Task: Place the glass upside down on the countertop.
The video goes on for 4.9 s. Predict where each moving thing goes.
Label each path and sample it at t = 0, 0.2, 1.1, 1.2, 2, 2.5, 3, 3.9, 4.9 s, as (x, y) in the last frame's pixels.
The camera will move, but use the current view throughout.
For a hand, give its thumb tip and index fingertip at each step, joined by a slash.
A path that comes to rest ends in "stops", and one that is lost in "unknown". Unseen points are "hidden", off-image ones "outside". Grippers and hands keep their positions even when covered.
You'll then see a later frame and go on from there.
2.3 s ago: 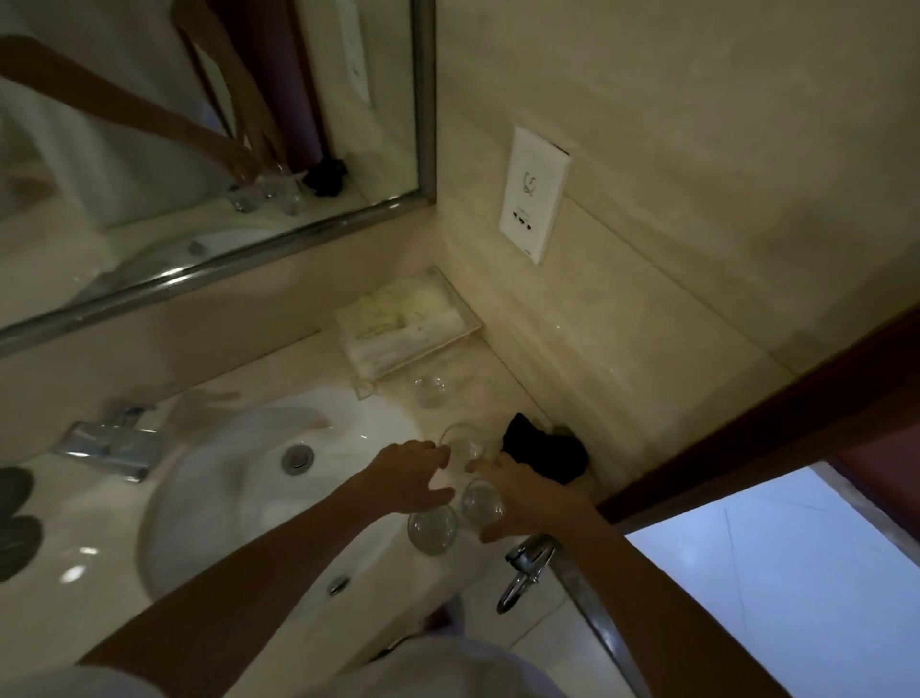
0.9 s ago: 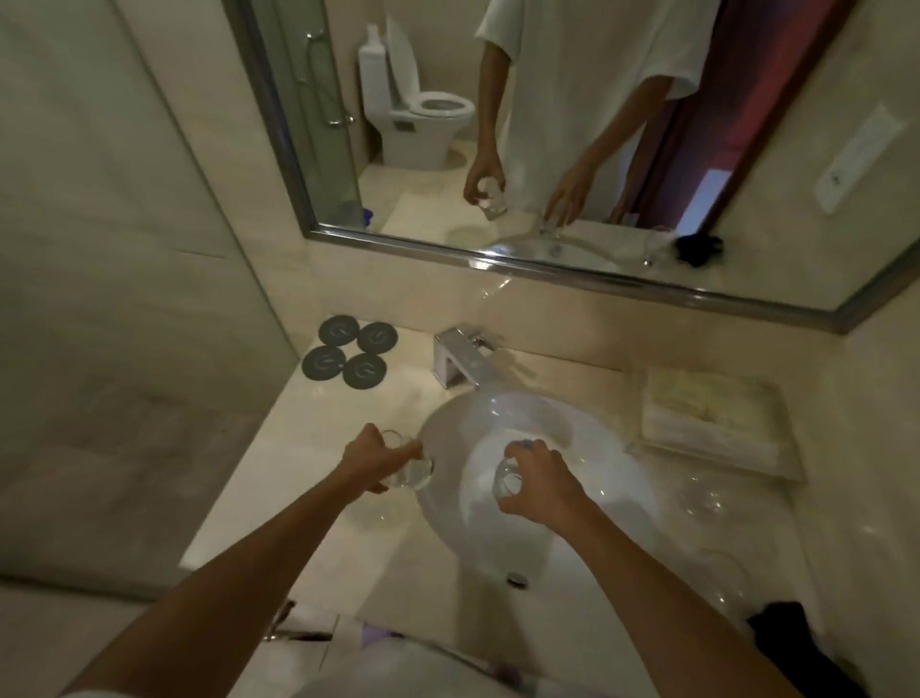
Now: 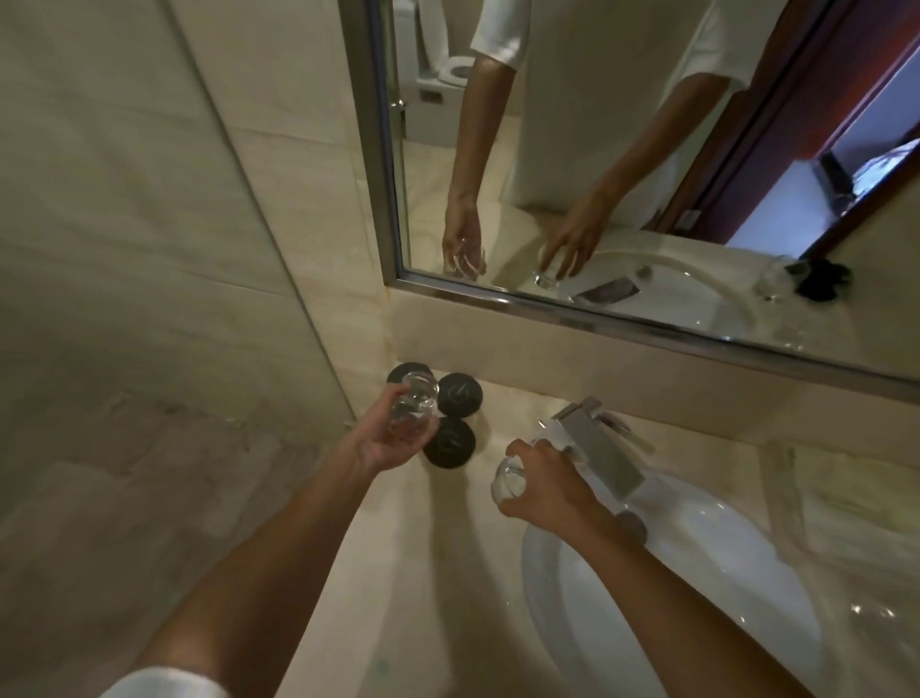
clear drinking glass: (413, 404) (409, 387) (407, 369) stops
clear drinking glass: (510, 481) (503, 465) (486, 449) (486, 447) (455, 432) (457, 418) (462, 382) stops
left hand: (417, 387)/(429, 404) (415, 370)/(429, 385) (424, 389)/(400, 350) (427, 392)/(400, 352) (411, 389)/(396, 348) (400, 386)/(406, 345) (398, 393)/(403, 345) (398, 400)/(396, 351) (768, 581)/(749, 565)
right hand: (497, 502)/(507, 449) (490, 485)/(500, 436) (473, 463)/(482, 421) (473, 462)/(482, 421) (438, 414)/(475, 414) (435, 408)/(456, 390) (434, 394)/(466, 368) (455, 396)/(469, 370) (919, 664)/outside

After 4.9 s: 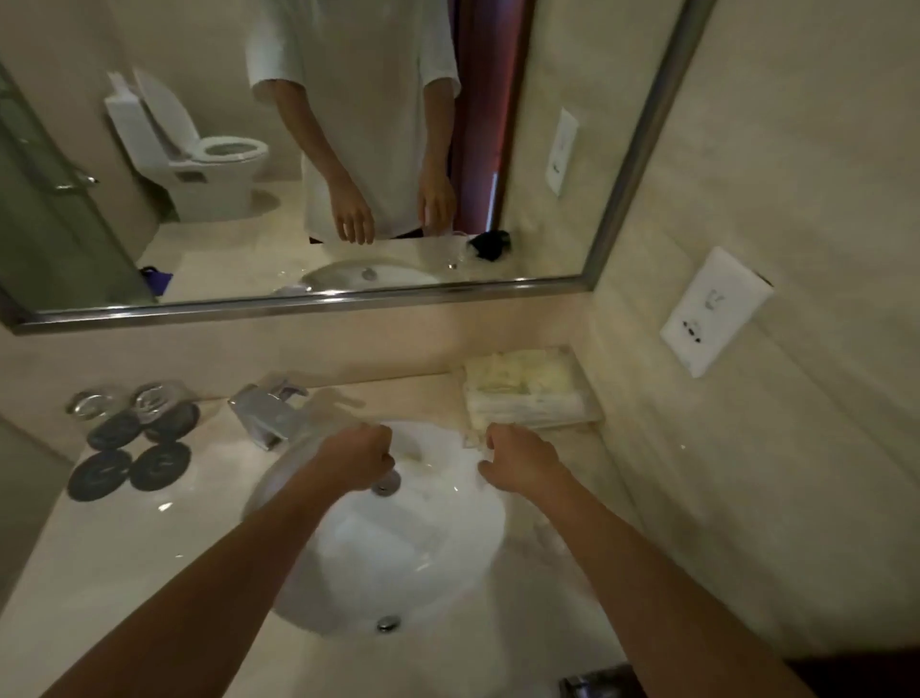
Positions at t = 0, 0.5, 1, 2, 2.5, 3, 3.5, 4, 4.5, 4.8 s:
clear drinking glass: hidden (554, 531) (548, 536) (578, 506) (413, 485) (233, 492) (183, 471) (169, 461) (164, 456) (147, 461)
clear drinking glass: hidden (549, 463) (549, 463) (513, 471) (311, 505) (125, 494) (81, 484) (52, 457) (70, 459) (70, 458)
left hand: (384, 450)/(381, 447) (502, 508)/(502, 490) (509, 486)/(539, 443) (514, 487)/(509, 430) (328, 481)/(313, 513) (137, 463)/(158, 483) (96, 469)/(107, 479) (94, 459)/(46, 445) (103, 463)/(63, 442) (101, 469)/(65, 445)
right hand: (480, 460)/(492, 442) (533, 558)/(549, 496) (558, 568)/(545, 506) (559, 516)/(596, 476) (392, 500)/(429, 444) (201, 518)/(254, 435) (153, 490)/(205, 429) (141, 478)/(192, 428) (135, 464)/(201, 429) (114, 455)/(175, 451)

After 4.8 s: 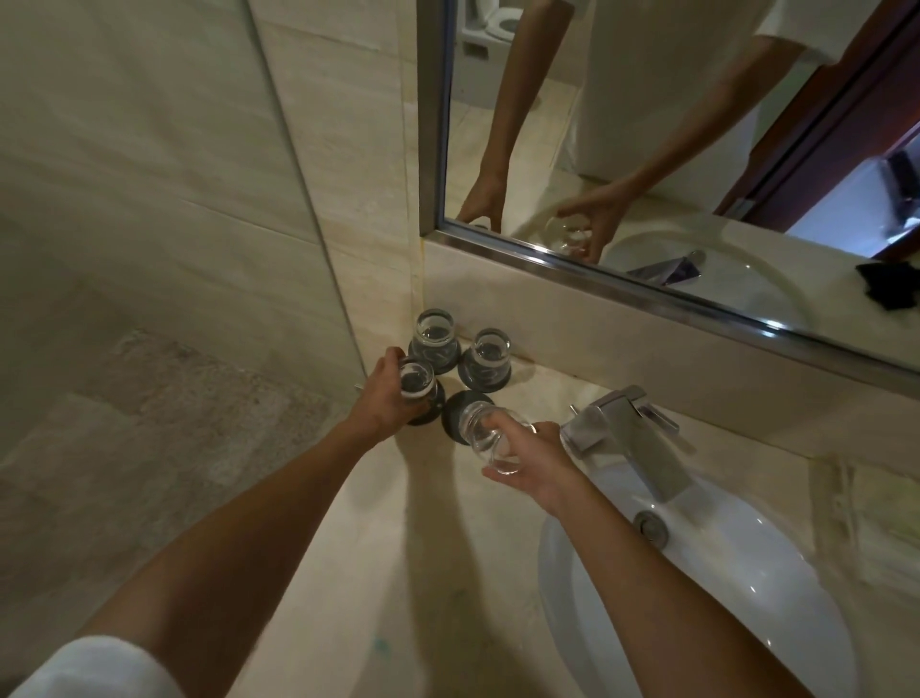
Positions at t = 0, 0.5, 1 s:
clear drinking glass: (494, 436) (481, 441) (484, 407)
right hand: (478, 421)/(510, 427) (472, 431)/(479, 414) (459, 422)/(501, 396)

